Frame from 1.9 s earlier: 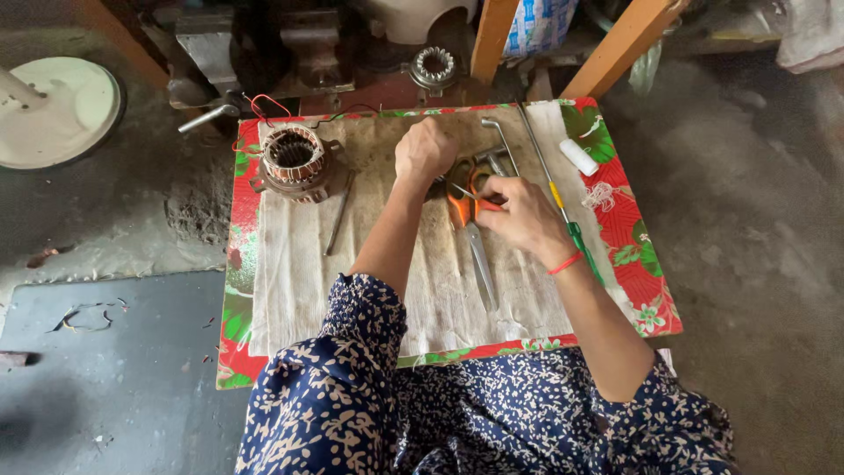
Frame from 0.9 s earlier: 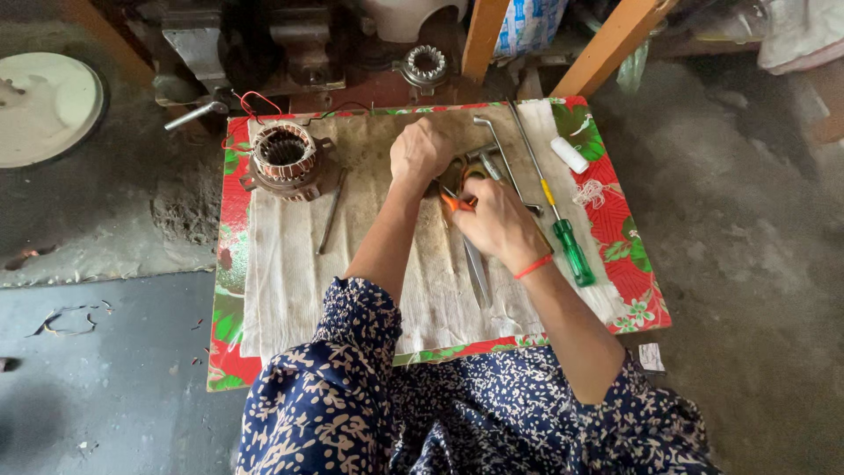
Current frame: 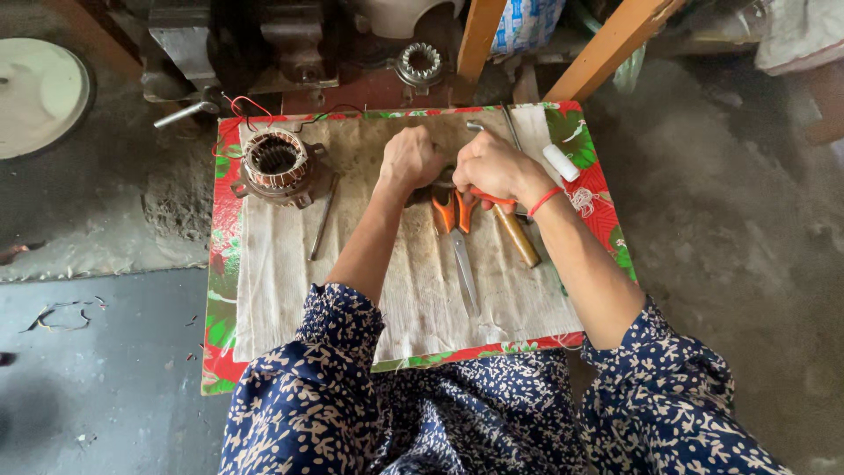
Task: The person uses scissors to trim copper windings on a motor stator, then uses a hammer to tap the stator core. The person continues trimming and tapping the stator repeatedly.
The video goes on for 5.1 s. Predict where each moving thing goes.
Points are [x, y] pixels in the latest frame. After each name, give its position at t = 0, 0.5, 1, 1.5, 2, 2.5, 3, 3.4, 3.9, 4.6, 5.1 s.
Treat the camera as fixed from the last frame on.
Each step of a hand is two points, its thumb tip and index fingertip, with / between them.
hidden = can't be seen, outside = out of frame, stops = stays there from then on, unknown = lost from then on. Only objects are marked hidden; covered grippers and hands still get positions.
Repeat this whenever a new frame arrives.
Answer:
orange-handled pliers: [477, 194] [472, 217] [463, 215] [457, 215] [453, 202] [462, 186] [465, 190] [468, 201] [470, 210] [463, 209] [466, 201]
right hand: [459, 182]/[464, 189] [463, 224]/[465, 213] [458, 222]/[459, 212] [450, 222]/[457, 211] [447, 207]/[455, 208] [460, 195]/[463, 195] [467, 202]/[468, 197] [463, 209]/[463, 202] [465, 219]/[463, 208] [458, 218]/[459, 208] [452, 193]/[462, 197]

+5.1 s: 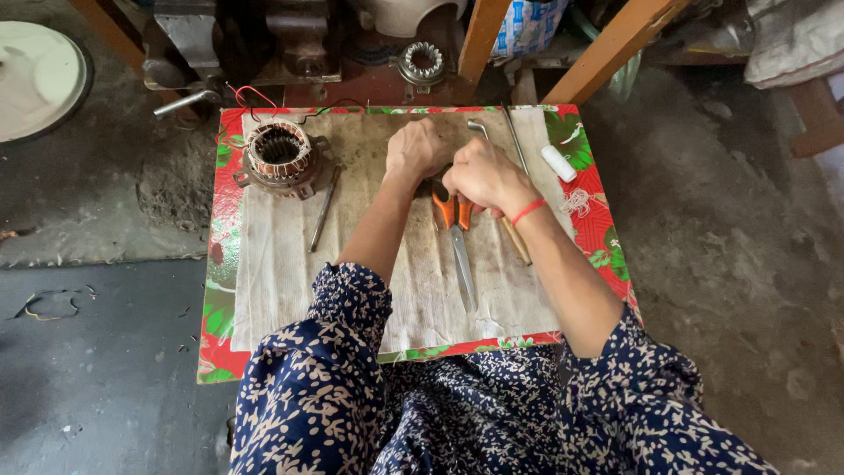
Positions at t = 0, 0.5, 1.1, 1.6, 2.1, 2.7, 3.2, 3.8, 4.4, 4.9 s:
orange-handled pliers: [470, 195] [487, 175] [468, 201] [458, 207] [443, 203] [465, 189] [471, 177] [454, 209] [467, 208] [464, 209]
right hand: [455, 188]/[466, 192] [473, 161]/[474, 169] [466, 211]/[464, 201] [451, 215]/[456, 204] [438, 212]/[447, 209] [446, 177]/[456, 185] [472, 186]/[473, 191] [450, 221]/[457, 207] [466, 219]/[464, 210] [459, 218]/[460, 209]

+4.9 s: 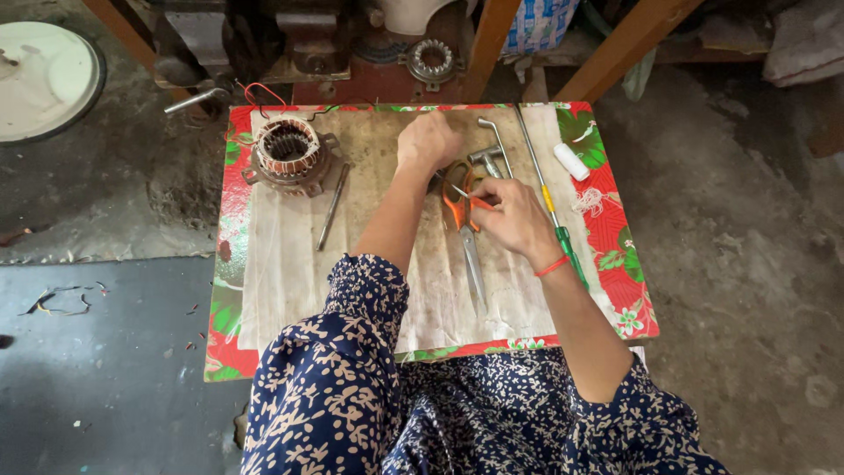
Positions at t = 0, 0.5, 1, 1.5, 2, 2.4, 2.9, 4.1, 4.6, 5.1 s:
orange-handled pliers: [477, 202] [477, 202] [468, 201] [477, 180] [492, 183] [493, 185] [474, 217] [480, 216] [470, 211] [472, 211]
left hand: [451, 132]/[440, 128] [449, 128]/[440, 123] [448, 128]/[439, 126] [452, 133]/[442, 127] [452, 135]/[442, 132] [452, 135]/[443, 132] [441, 134]/[427, 144] [450, 144]/[441, 142] stops
right hand: [472, 210]/[474, 201] [474, 216]/[475, 201] [462, 211]/[468, 202] [479, 183]/[481, 188] [481, 174]/[483, 183] [484, 174]/[486, 183] [471, 232]/[474, 213] [483, 225]/[482, 217] [469, 225]/[468, 210] [471, 224]/[470, 208]

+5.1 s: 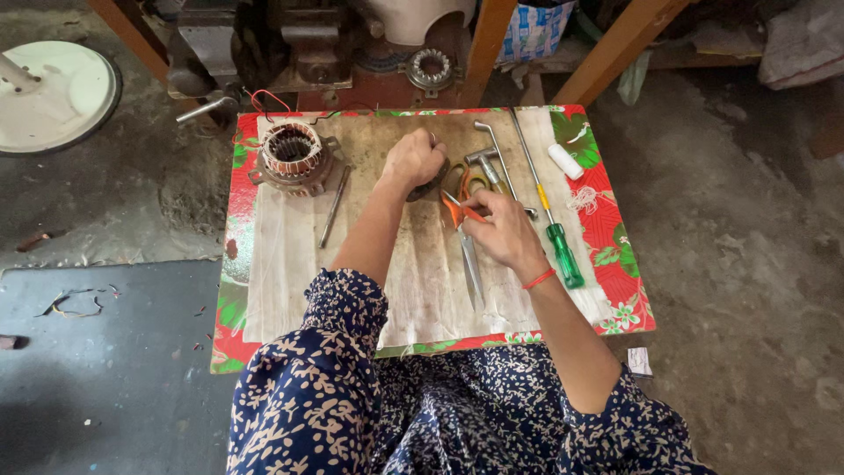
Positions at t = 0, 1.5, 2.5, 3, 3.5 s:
orange-handled pliers: [467, 211] [453, 199] [482, 188] [481, 189] [465, 204]
left hand: [442, 144]/[431, 143] [439, 152]/[441, 154] stops
right hand: [465, 224]/[465, 208] [455, 207]/[462, 205] [479, 180]/[475, 185] [479, 182]/[472, 189] [464, 215]/[464, 208]

